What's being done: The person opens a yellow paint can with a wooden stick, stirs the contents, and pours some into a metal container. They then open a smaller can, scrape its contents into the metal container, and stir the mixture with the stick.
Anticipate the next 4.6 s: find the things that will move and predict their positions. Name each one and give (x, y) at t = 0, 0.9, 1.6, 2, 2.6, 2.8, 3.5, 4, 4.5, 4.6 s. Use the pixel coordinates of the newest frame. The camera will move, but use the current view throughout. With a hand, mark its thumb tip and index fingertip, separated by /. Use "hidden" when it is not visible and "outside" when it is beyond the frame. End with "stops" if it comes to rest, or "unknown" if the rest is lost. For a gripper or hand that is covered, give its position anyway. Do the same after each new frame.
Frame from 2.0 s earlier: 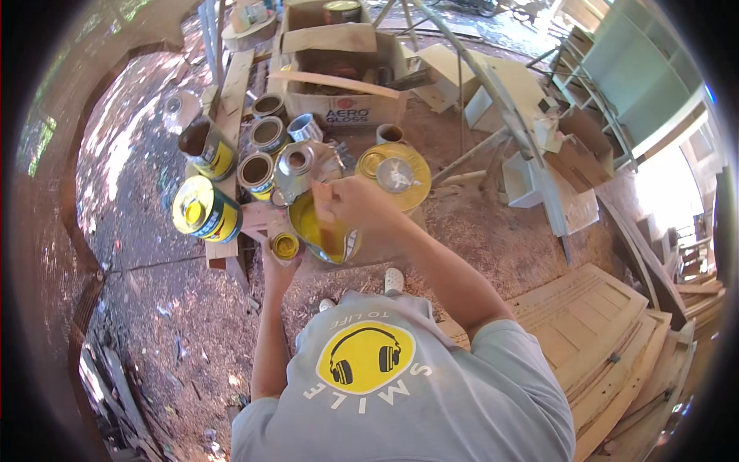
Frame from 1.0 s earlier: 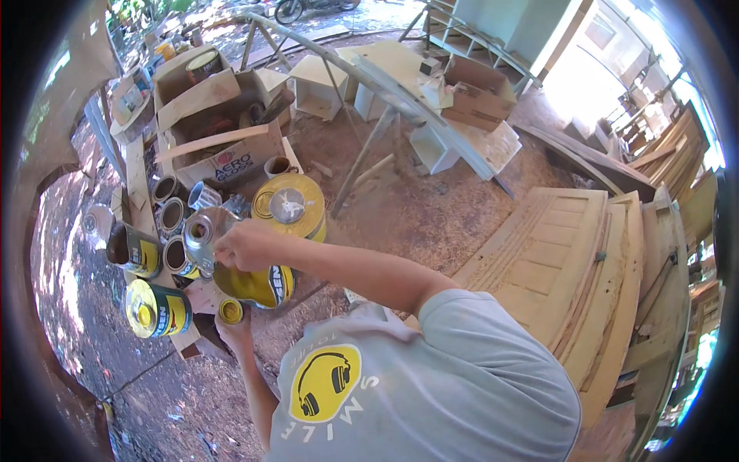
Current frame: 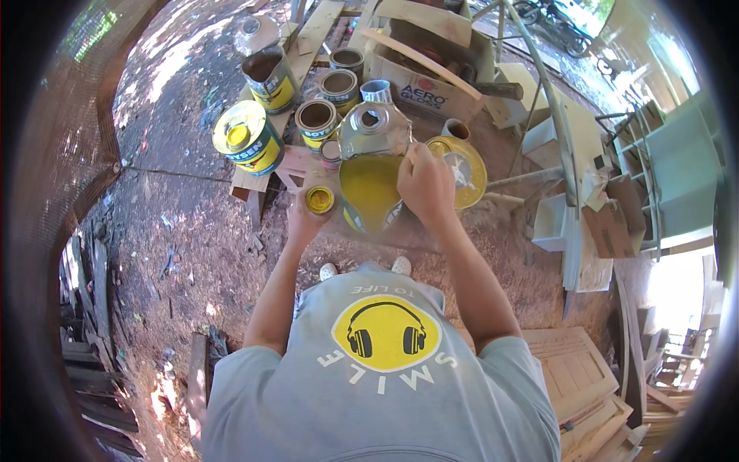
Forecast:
wooden stirring stick: (406, 169) (473, 160) (399, 177) (397, 166) (397, 168) (408, 179) (398, 179) (406, 175) (388, 176) (398, 173)
small round can lid with yellow underside: (238, 135) (238, 135) (238, 135) (238, 135) (238, 135) (238, 135) (244, 127) (299, 174) (319, 199) (321, 198)
left hand: (334, 208)/(312, 190) (334, 212)/(312, 189) (337, 209)/(312, 188) (337, 209)/(313, 187) (337, 210)/(312, 186) (312, 195)/(289, 174) (248, 131)/(226, 117) (309, 181)/(297, 160) (331, 209)/(319, 196) (332, 209)/(320, 195)
right hand: (405, 159)/(409, 154) (540, 153)/(536, 139) (404, 168)/(410, 164) (408, 161)/(410, 155) (410, 162)/(414, 156) (415, 162)/(420, 156) (410, 169)/(412, 160) (410, 164)/(413, 157) (404, 168)/(406, 161) (409, 165)/(412, 156)

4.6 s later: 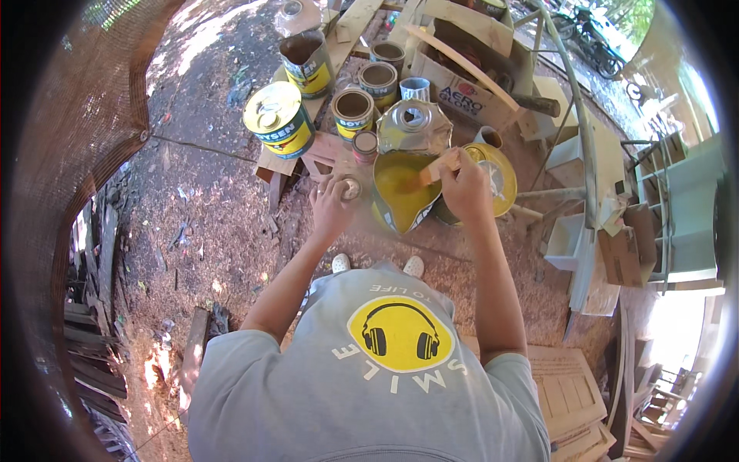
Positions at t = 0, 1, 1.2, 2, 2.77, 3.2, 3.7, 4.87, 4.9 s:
wooden stirring stick: (432, 173) (429, 168) (419, 174) (420, 184) (431, 172) stops
small can of yellow tint: (349, 192) (346, 189) (347, 186) (322, 148) (436, 51) (472, 121) hidden hidden hidden
small round can lid with yellow underside: (349, 188) (346, 186) (348, 183) (323, 144) (431, 49) hidden hidden hidden hidden
small open brown-stained can: hidden hidden hidden hidden hidden (473, 157) (473, 157) (469, 120) (471, 116)
left hand: (357, 201)/(347, 185) (358, 206)/(356, 195) (355, 202)/(357, 191) (340, 162)/(330, 150) (429, 71)/(428, 39) (449, 126)/(456, 109) (442, 145)/(443, 128) (472, 140)/(447, 122) (473, 136)/(447, 116)
right hand: (444, 167)/(448, 159) (441, 161)/(448, 150) (433, 161)/(436, 154) (443, 178)/(445, 170) (448, 231)/(452, 223) (517, 235)/(514, 231) (534, 227)/(532, 224) stops

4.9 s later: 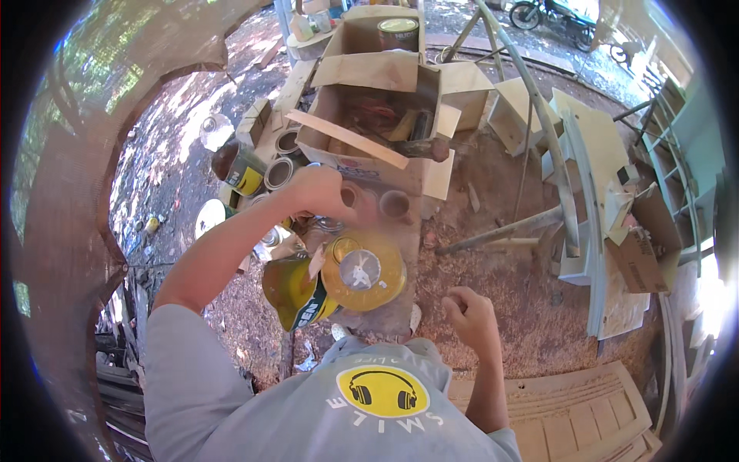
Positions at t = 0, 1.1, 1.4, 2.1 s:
wooden stirring stick: (315, 263) (315, 263) (350, 255) (329, 259)
small open brown-stained can: (349, 198) (255, 338) (223, 324) (184, 315)
left hand: (349, 222)/(326, 205) (270, 355)/(247, 324) (238, 336)/(209, 313) (195, 322)/(177, 306)
right hand: (446, 302)/(450, 294) (306, 330)/(306, 300) (366, 238)/(388, 228) (326, 260)/(332, 257)

